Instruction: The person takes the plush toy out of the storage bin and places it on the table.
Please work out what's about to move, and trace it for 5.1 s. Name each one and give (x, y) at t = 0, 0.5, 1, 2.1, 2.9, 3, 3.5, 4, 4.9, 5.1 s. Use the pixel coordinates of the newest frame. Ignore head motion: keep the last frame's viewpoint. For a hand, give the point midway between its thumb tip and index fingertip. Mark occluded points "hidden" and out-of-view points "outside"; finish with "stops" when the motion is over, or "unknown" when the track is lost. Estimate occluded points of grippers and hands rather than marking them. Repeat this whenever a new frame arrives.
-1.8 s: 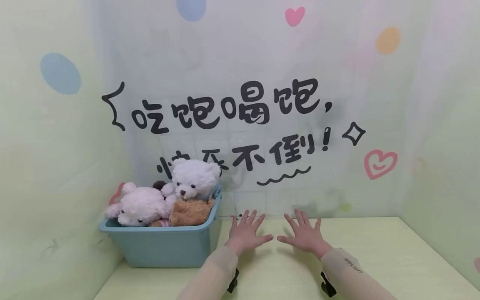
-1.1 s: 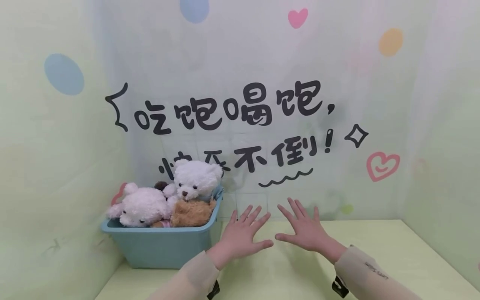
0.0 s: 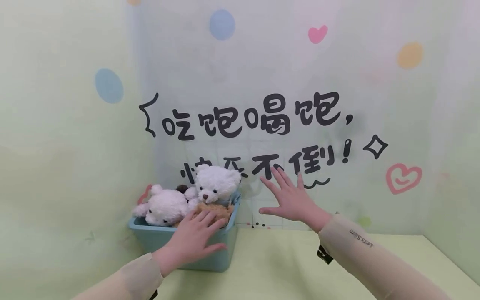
white teddy bear in blue hoodie: (215, 189) (215, 189) (215, 189) (215, 189) (210, 192) (210, 192) (212, 190) (216, 192) (216, 186) (221, 181)
left hand: (220, 233) (200, 231) stops

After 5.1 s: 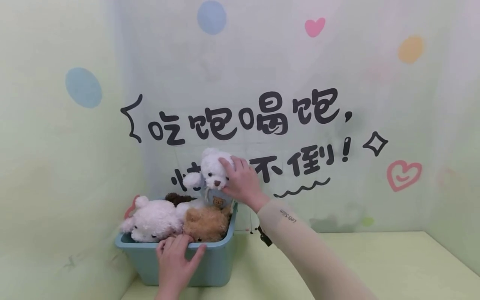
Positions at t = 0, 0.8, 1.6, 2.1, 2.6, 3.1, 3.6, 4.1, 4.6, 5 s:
white teddy bear in blue hoodie: (216, 187) (218, 172) (228, 164) (257, 165) (283, 176) (296, 190) (312, 201) (324, 211) (332, 213) (335, 212)
right hand: (214, 173) (220, 153) (232, 141) (256, 139) (280, 151) (292, 164) (307, 176) (317, 185) (323, 187) (324, 186)

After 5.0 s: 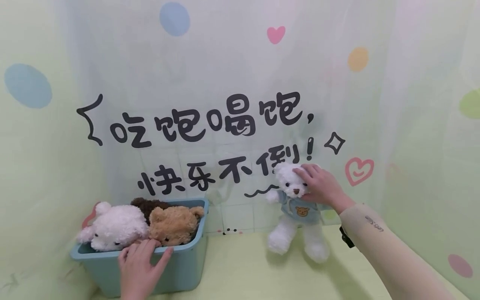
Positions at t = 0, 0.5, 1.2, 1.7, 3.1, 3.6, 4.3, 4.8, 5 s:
white teddy bear in blue hoodie: (299, 208) (295, 209) (300, 214) (298, 218) (293, 227) (285, 229) stops
right hand: (290, 184) (288, 188) (292, 196) (291, 200) (291, 204) (298, 198) (272, 182) (222, 194) (204, 205)

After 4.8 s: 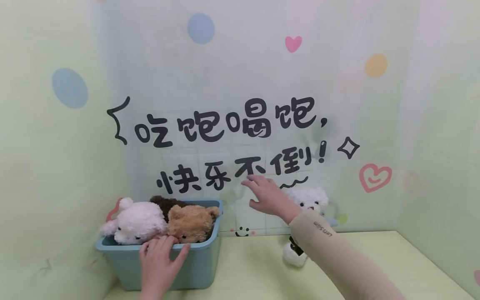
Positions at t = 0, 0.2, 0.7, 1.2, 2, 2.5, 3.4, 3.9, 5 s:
tan teddy bear in pink hoodie: (191, 224) (191, 224) (191, 224) (187, 222) (190, 224) (188, 224) (191, 213) (199, 197) (211, 186)
right hand: (240, 191) (223, 201) (192, 225) (188, 223) (189, 213) (189, 214) (193, 191) (205, 176) (223, 166)

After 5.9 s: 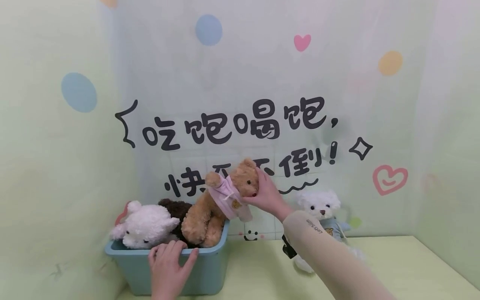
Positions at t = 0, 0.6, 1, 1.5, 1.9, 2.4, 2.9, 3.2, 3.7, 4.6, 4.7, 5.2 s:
tan teddy bear in pink hoodie: (225, 198) (217, 196) (225, 172) (243, 170) (255, 180) (261, 194) (261, 209) (261, 217) (259, 226) (258, 235) stops
right hand: (241, 182) (228, 176) (236, 151) (248, 148) (254, 156) (255, 170) (253, 184) (251, 192) (250, 200) (246, 214) stops

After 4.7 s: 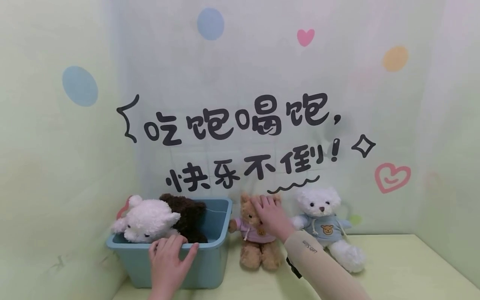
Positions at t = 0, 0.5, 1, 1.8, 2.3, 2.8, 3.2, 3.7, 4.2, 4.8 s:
pinkish-white plush bear: (148, 220) (148, 220) (148, 220) (148, 220) (148, 220) (144, 223) (152, 221) (155, 220) (161, 222) (170, 217)
right hand: (246, 212) (246, 210) (247, 205) (172, 205) (134, 234) (140, 236) (150, 215) (151, 217) (157, 211) (167, 202)

